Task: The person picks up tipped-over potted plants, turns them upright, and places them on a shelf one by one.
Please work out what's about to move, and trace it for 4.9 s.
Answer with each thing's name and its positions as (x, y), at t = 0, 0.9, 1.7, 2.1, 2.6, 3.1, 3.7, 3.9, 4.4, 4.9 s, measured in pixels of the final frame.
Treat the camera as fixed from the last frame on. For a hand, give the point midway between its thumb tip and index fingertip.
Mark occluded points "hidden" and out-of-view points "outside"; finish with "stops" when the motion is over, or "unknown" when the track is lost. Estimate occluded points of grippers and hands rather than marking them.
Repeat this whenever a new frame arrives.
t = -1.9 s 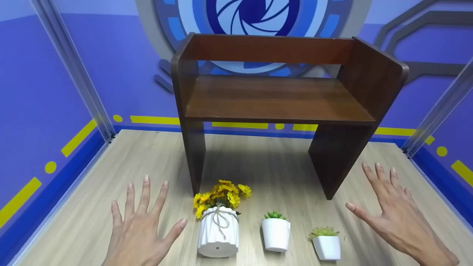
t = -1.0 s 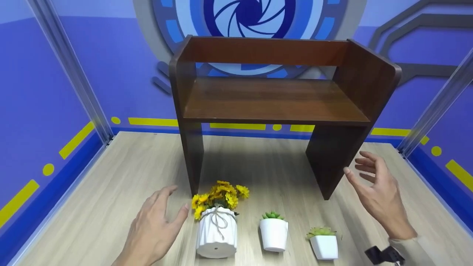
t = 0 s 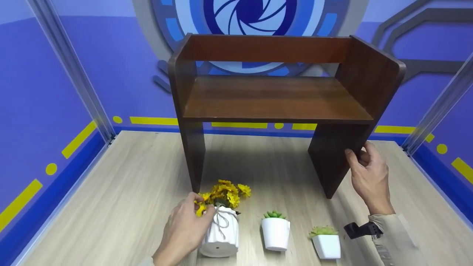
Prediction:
yellow flowers in white ribbed pot: (220, 219) (222, 217) (222, 217) (222, 218) (220, 216) (218, 214) (219, 212) (221, 208) (221, 203) (222, 197)
left hand: (213, 205) (223, 210) (225, 214) (225, 217) (225, 220) (224, 221) (225, 220) (227, 217) (229, 215) (231, 213)

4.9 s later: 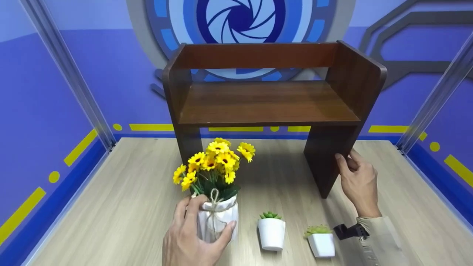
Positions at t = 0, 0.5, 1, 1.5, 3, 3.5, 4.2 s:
yellow flowers in white ribbed pot: (217, 199) (217, 191) (215, 178) (217, 166) (219, 120) (220, 109) (225, 94)
left hand: (226, 213) (226, 206) (225, 195) (227, 183) (228, 141) (229, 129) (234, 114)

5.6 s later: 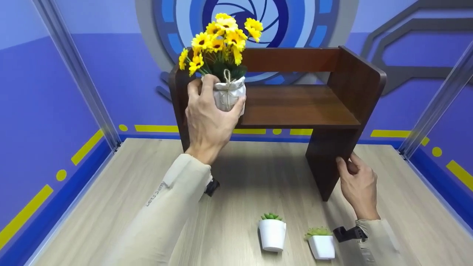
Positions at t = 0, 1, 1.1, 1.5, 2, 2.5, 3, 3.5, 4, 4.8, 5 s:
left hand: (236, 93) (234, 87) (235, 87) (235, 88) (235, 90) (230, 93) (233, 106) (237, 121) (240, 140) (248, 170) (252, 177)

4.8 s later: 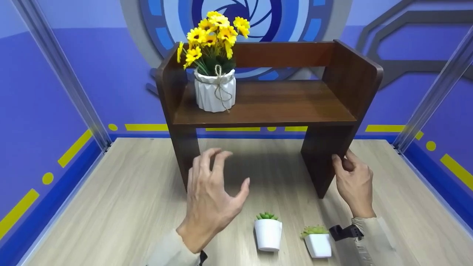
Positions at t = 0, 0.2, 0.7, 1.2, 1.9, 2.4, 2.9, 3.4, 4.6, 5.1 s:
green succulent in round white pot: (268, 231) (268, 231) (268, 231) (268, 231) (268, 231) (272, 229) (268, 228) (268, 227) (265, 211) (263, 201)
left hand: (242, 170) (246, 177) (258, 192) (268, 199) (278, 212) (279, 221) (275, 221) (272, 221) (272, 208) (270, 200)

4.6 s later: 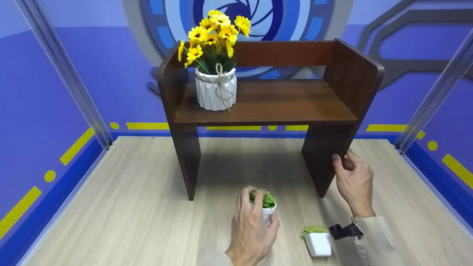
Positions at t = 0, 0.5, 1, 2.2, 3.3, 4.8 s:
green succulent in round white pot: (265, 209) (263, 200) (262, 191) (269, 168) (272, 145) (280, 112)
left hand: (273, 206) (271, 199) (269, 190) (277, 165) (282, 143) (288, 109)

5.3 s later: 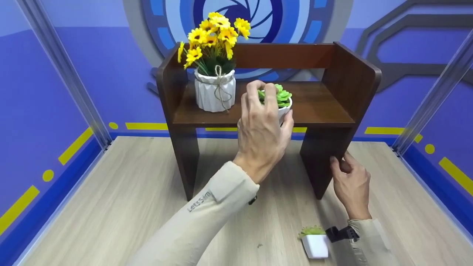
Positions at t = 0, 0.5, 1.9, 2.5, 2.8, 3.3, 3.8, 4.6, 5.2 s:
green succulent in round white pot: (278, 106) (277, 95) (274, 84) stops
left hand: (285, 103) (285, 91) (280, 80) (280, 81) (278, 82) (253, 100) (206, 128) (184, 157) (188, 163)

